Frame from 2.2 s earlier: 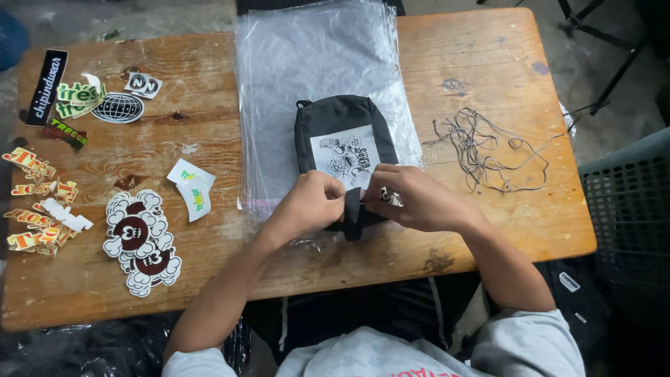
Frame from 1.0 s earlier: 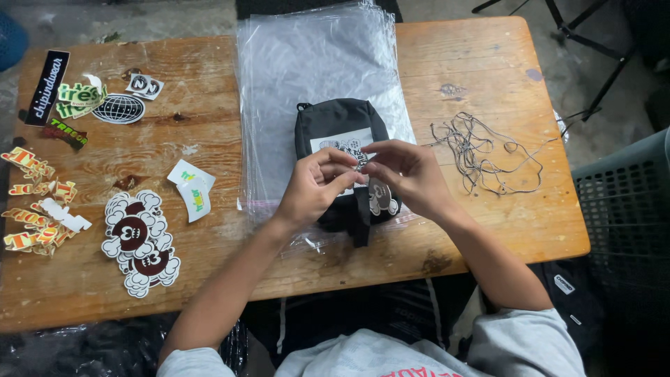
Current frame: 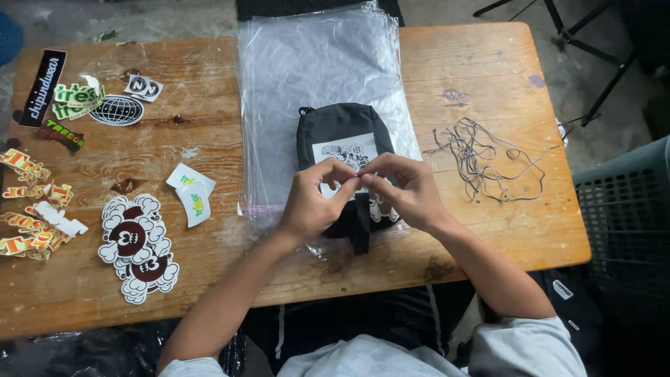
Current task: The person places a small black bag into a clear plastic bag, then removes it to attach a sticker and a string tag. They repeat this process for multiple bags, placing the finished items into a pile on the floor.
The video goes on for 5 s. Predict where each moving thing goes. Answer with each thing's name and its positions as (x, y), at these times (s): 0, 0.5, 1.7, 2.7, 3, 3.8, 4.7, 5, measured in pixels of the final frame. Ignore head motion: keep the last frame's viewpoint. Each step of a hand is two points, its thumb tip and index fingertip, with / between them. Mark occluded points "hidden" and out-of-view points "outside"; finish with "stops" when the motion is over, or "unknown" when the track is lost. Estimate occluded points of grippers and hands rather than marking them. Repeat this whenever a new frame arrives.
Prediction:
thin tag string: (359, 177) (357, 182) (363, 184) (358, 183) (360, 184) (363, 190) (360, 184) (359, 189)
left hand: (359, 179)/(359, 174) (357, 184)/(366, 180) (368, 190)/(368, 192) (356, 185)/(357, 190) (352, 187)/(358, 192) (360, 190)/(361, 194) (355, 182)/(355, 181) (353, 185)/(352, 187)
right hand: (360, 181)/(357, 177) (365, 182)/(358, 180) (362, 177)/(367, 190) (365, 185)/(362, 187) (367, 182)/(362, 180) (369, 185)/(369, 187) (365, 180)/(362, 180) (367, 181)/(365, 183)

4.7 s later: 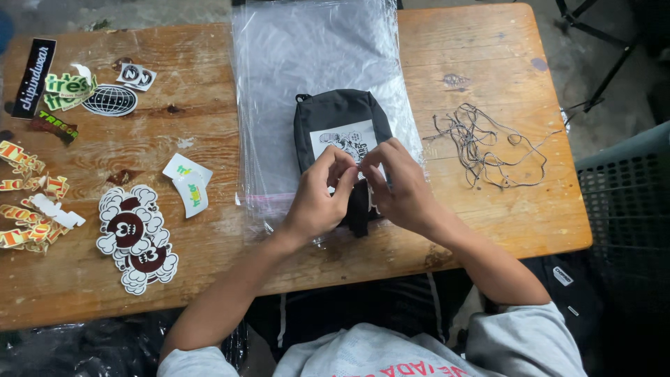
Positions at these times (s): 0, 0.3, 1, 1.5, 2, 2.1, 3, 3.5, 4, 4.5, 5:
black pouch with white patch: (344, 153) (344, 153) (342, 162) (343, 163) (343, 156) (358, 153) (414, 230) (415, 254) (389, 202) (362, 120) (354, 125)
skull and crossbones tag: (373, 190) (372, 194) (384, 206) (358, 182) (350, 170) (367, 165) (429, 237) (441, 265) (396, 201) (363, 118) (353, 120)
clear plastic bag: (321, 110) (321, 110) (321, 110) (321, 110) (321, 110) (321, 110) (323, 117) (326, 112) (326, 121) stops
thin tag string: (360, 171) (359, 176) (366, 210) (356, 199) (348, 190) (367, 188) (441, 261) (462, 295) (403, 224) (363, 141) (356, 142)
left hand: (356, 168)/(356, 168) (353, 172)/(353, 174) (364, 228)/(348, 203) (374, 253)/(356, 242) (328, 168)/(293, 154) (338, 166)/(302, 155) (311, 189)/(306, 174) (322, 160)/(318, 168) (356, 194)/(354, 192) (363, 201)/(362, 207) (340, 186)/(343, 188)
right hand: (366, 167)/(362, 167) (367, 168)/(366, 170) (381, 191)/(372, 192) (348, 163)/(341, 166) (387, 163)/(402, 159) (411, 153)/(416, 147) (450, 249)/(448, 230) (484, 272)/(463, 255) (423, 223)/(410, 211) (368, 148)/(368, 142) (362, 149)/(360, 157)

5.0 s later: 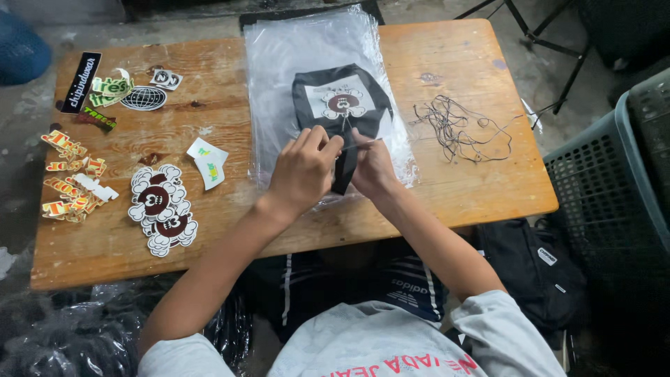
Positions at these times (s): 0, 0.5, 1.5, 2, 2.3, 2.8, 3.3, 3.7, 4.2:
black pouch with white patch: (341, 105) (338, 90) (339, 85) (342, 91) (345, 94) (345, 102) (345, 102) (342, 106) (331, 105)
skull and crossbones tag: (341, 103) (338, 86) (342, 89) (345, 97) (347, 100) (347, 108) (347, 108) (343, 112) hidden
thin tag string: (344, 121) (340, 105) hidden hidden hidden hidden hidden hidden hidden
left hand: (332, 153)/(334, 154) (314, 167)/(314, 159) (282, 171)/(279, 165) (277, 177)/(277, 174) (279, 185)/(275, 181) (276, 187)/(271, 187) (285, 201)/(273, 201) (331, 164)/(325, 134) (318, 190)/(316, 150)
right hand: (350, 127)/(348, 134) (340, 108)/(340, 99) (351, 104)/(355, 115) (355, 117)/(364, 128) (353, 141)/(367, 142) (354, 159)/(369, 146) (347, 207)/(374, 171) (366, 152)/(378, 126) (330, 162)/(326, 122)

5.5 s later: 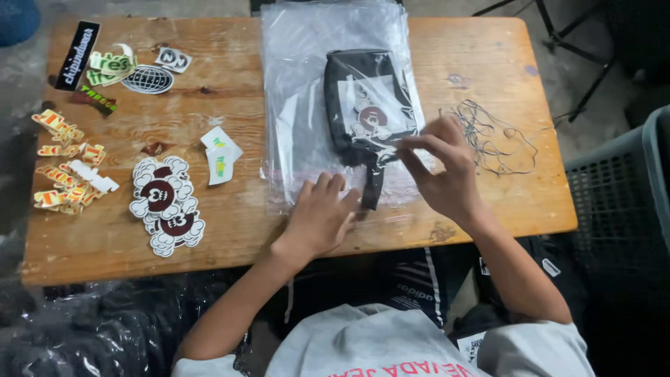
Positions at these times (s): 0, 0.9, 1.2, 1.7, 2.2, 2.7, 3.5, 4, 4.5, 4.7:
black pouch with white patch: (368, 107) (368, 107) (368, 107) (368, 107) (368, 107) (369, 112) (367, 109) (381, 69) (76, 255) outside
clear plastic bag: (341, 113) (347, 105) (345, 112) (348, 114) (346, 116) (340, 86) (339, 84) (345, 50) (72, 195) outside
white sticker with green lettering: (387, 150) (366, 95) (366, 91) (367, 92) (367, 92) (363, 99) (361, 96) hidden hidden hidden
left hand: (350, 216)/(353, 196) (365, 177)/(367, 182) (349, 210)/(359, 167) (296, 235)/(298, 201) (289, 208)/(310, 190) (289, 145)/(294, 153) (331, 164)/(350, 137) (293, 127)/(286, 87) outside outside
right hand: (401, 147)/(398, 145) (332, 133)/(365, 97) (323, 152)/(364, 110) (422, 238)/(424, 225) (428, 191)/(412, 182) (415, 133)/(409, 140) (416, 112)/(427, 112) (400, 80)/(413, 66) (147, 171)/(147, 171) outside

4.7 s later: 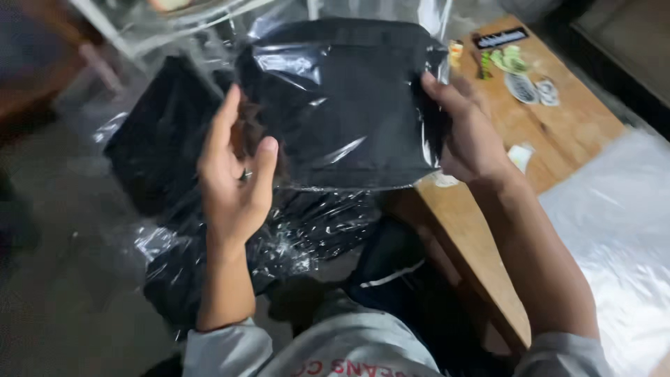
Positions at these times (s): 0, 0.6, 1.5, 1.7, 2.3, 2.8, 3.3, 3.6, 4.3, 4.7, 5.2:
black pouch with white patch: (343, 105) (143, 120) (133, 113) (222, 114) (575, 207) outside hidden hidden hidden hidden hidden
clear plastic bag: (343, 84) (145, 105) (143, 104) (224, 98) (560, 180) outside hidden hidden hidden hidden hidden
left hand: (269, 141)/(235, 93) (120, 164)/(91, 153) (121, 128)/(122, 113) (231, 130)/(225, 108) (565, 227)/(566, 202) outside outside outside outside outside outside
right hand: (425, 76)/(420, 69) (191, 63)/(205, 20) (177, 106)/(174, 87) (271, 115)/(276, 101) (616, 255)/(629, 251) outside outside outside outside outside outside

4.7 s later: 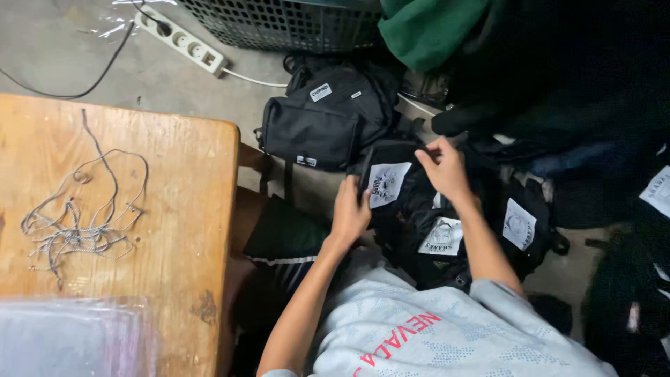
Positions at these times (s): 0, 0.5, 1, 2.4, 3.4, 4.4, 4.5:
black pouch with white patch: (390, 185) (136, 374) outside outside outside stops
left hand: (367, 190)/(362, 183) outside outside outside outside outside outside
right hand: (418, 153)/(427, 149) (235, 282)/(266, 279) outside (37, 267)/(42, 259) outside outside outside

